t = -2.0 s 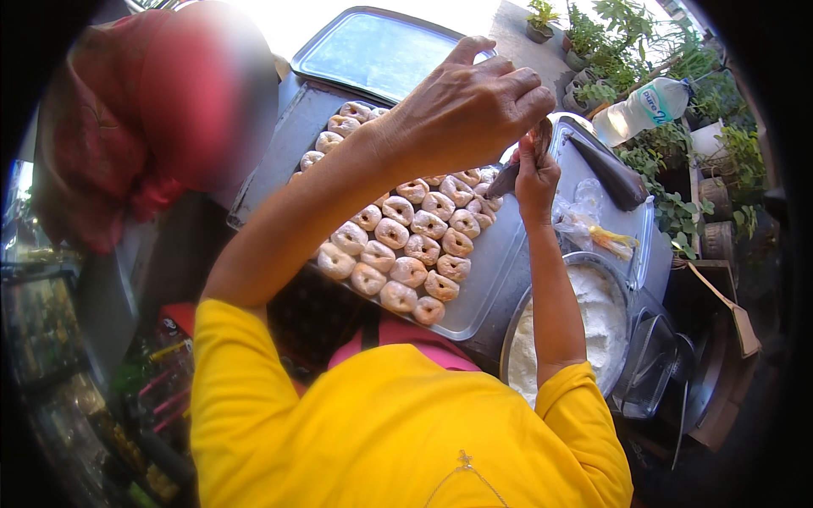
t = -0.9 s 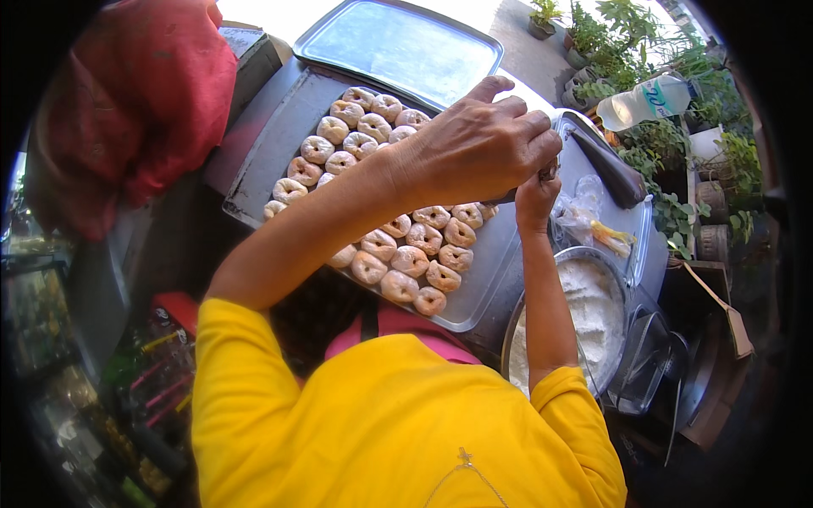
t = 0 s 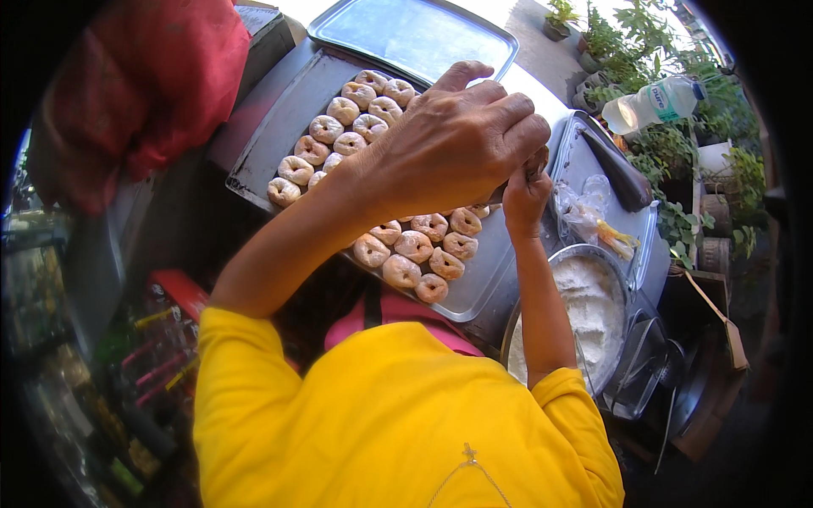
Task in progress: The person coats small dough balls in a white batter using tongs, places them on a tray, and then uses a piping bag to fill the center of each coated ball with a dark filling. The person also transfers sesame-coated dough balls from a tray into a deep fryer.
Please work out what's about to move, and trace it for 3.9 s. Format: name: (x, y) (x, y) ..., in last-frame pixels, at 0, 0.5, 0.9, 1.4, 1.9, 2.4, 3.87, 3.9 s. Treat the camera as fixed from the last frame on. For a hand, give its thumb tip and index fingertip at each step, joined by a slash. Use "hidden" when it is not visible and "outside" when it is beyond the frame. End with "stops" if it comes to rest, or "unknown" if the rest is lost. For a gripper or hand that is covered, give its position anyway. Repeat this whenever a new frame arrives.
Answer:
nearly empty piping bag of dark filling: (523, 175) hidden hidden hidden hidden hidden (479, 268) (473, 268)
left hand: (521, 149)/(538, 139) (536, 158)/(557, 151) (511, 179)/(530, 169) (525, 197)/(542, 191) (479, 219)/(498, 212) (490, 235)/(505, 231) (434, 333)/(438, 334) (428, 333)/(432, 334)
right hand: (518, 151)/(511, 142) (531, 147)/(526, 139) (512, 161)/(507, 155) (525, 168)/(518, 164) (485, 182)/(481, 175) (493, 182)/(489, 168) (464, 232)/(452, 211) (455, 235)/(444, 216)

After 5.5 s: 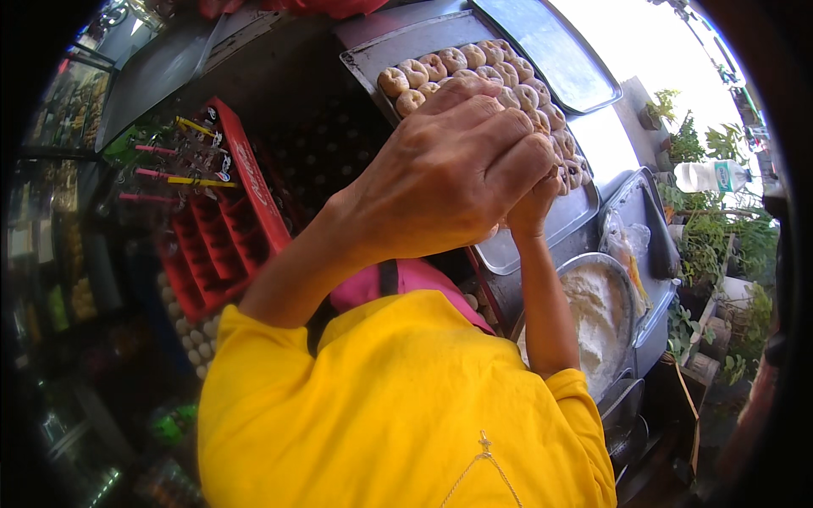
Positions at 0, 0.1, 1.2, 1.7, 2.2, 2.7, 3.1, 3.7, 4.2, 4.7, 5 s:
nearly empty piping bag of dark filling: hidden hidden hidden (583, 131) (568, 130) (587, 119) (554, 128) (564, 143) (583, 162) hidden hidden
left hand: (527, 175)/(534, 160) (525, 174)/(539, 160) (550, 143)/(562, 130) (570, 122)/(575, 102) (555, 118)/(565, 103) (575, 107)/(584, 82) (565, 92)/(570, 71) (587, 109)/(592, 98) (612, 142)/(597, 147) (614, 124)/(595, 139) (607, 121)/(589, 138)
right hand: (512, 155)/(512, 146) (515, 154)/(515, 145) (538, 133)/(537, 122) (564, 117)/(564, 114) (547, 119)/(546, 114) (569, 107)/(568, 102) (532, 114)/(549, 99) (585, 105)/(590, 110) (536, 134)/(553, 122) (567, 129)/(571, 127) (584, 127)/(569, 118)

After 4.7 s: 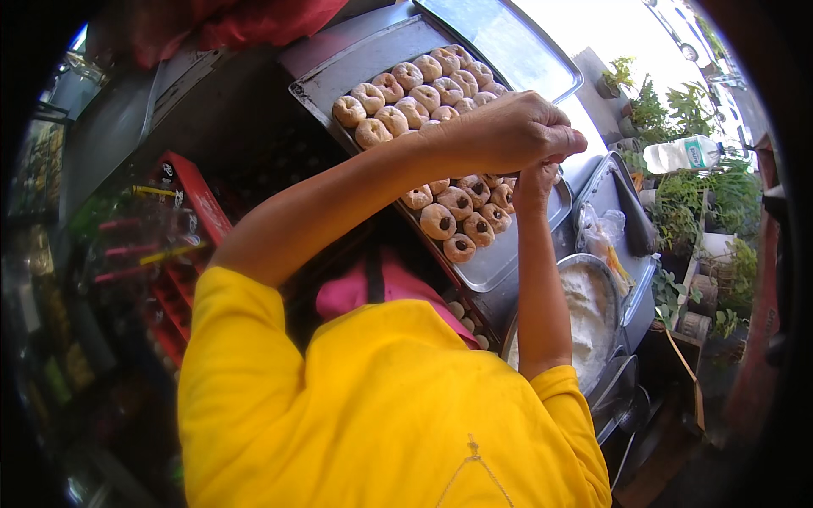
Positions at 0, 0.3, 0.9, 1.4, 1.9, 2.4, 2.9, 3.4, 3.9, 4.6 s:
nearly empty piping bag of dark filling: hidden hidden hidden hidden hidden hidden hidden (574, 133) (593, 135) (536, 102)
left hand: (590, 154)/(569, 166) (582, 150)/(562, 164) (588, 141)/(574, 152) (567, 122)/(561, 135) (588, 126)/(579, 138) (579, 115)/(577, 122) (593, 117)/(587, 127) (585, 101)/(578, 121) (597, 106)/(588, 119) (542, 59)/(540, 74)
right hand: (534, 138)/(537, 132) (551, 136)/(534, 126) (568, 135)/(551, 129) (537, 124)/(527, 121) (563, 127)/(556, 119) (563, 120)/(554, 113) (579, 131)/(573, 121) (572, 122)/(568, 110) (583, 125)/(574, 116) (545, 86)/(540, 75)

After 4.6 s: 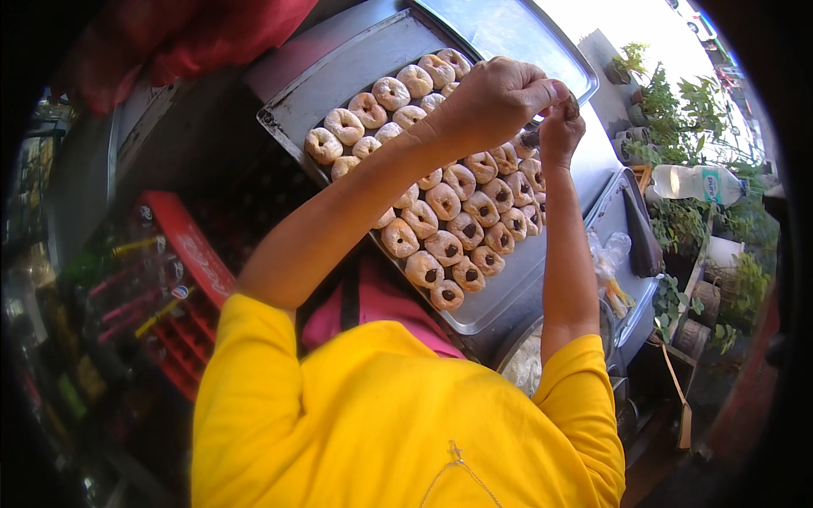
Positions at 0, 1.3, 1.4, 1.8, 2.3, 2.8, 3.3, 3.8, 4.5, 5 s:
nearly empty piping bag of dark filling: (544, 128) hidden hidden (509, 150) (504, 156) (508, 163) (460, 152) (485, 192) (521, 186) hidden
left hand: (558, 93)/(553, 107) (564, 128)/(553, 143) (568, 126)/(556, 142) (517, 109)/(509, 141) (518, 113)/(513, 135) (533, 113)/(521, 140) (442, 133)/(428, 178) (529, 149)/(513, 165) (579, 182)/(563, 194) (621, 225)/(584, 239)
right hand: (556, 99)/(551, 84) (549, 120)/(542, 107) (551, 118)/(545, 106) (516, 106)/(512, 92) (504, 108)/(501, 103) (513, 107)/(507, 104) (430, 146)/(445, 121) (501, 170)/(508, 130) (486, 171)/(484, 163) (482, 174)/(485, 169)

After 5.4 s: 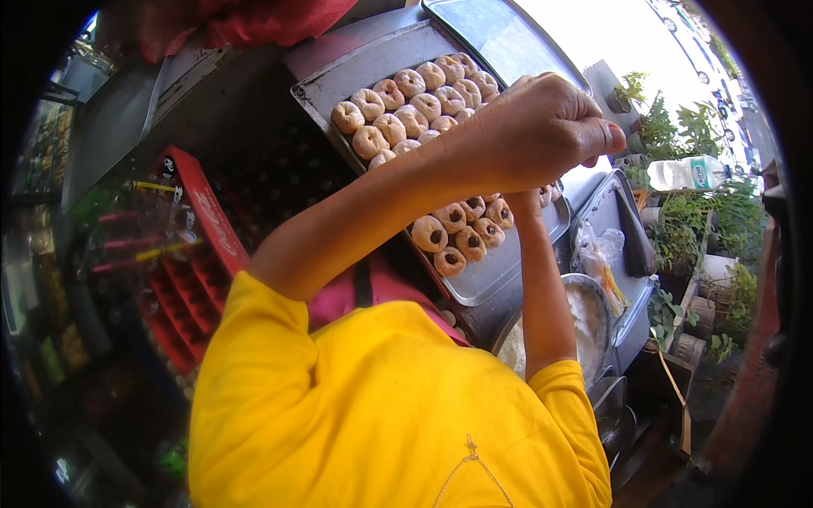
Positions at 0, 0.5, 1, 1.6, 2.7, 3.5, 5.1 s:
left hand: (622, 144)/(595, 161) (590, 169)/(570, 181) (599, 223)/(573, 211) (606, 231)/(575, 218) (574, 233)/(551, 213) (504, 242)/(487, 245) (538, 277)/(512, 262)
right hand: (493, 152)/(496, 155) (474, 165)/(477, 158) unknown

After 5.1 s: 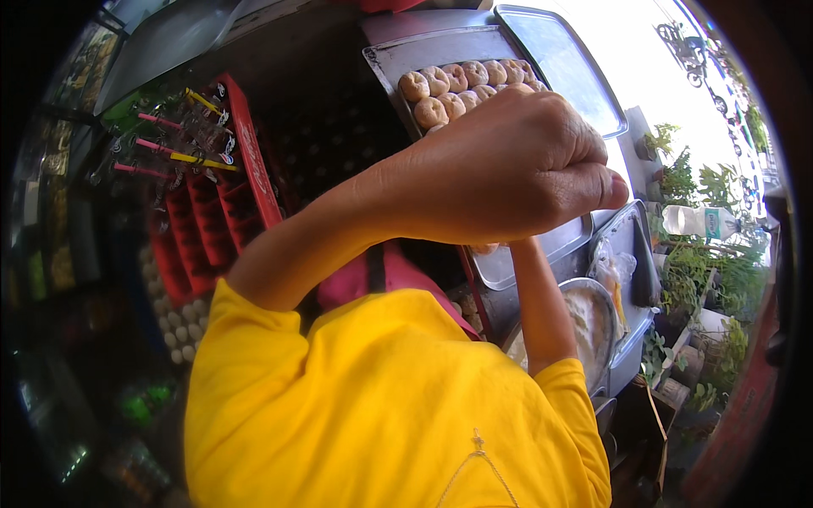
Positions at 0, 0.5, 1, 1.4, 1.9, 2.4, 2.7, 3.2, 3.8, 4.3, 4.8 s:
nearly empty piping bag of dark filling: hidden hidden hidden hidden (634, 214) (621, 279) (619, 286) (632, 281) (625, 308) stops
left hand: (617, 197)/(585, 198) (650, 176)/(625, 183) (662, 225)/(636, 229) (669, 229)/(643, 229) (675, 194)/(652, 208) (629, 241)/(620, 240) (624, 254)/(614, 252) (632, 255)/(624, 255) (621, 220)/(630, 216) (474, 460)/(487, 458) (499, 439)/(493, 431)

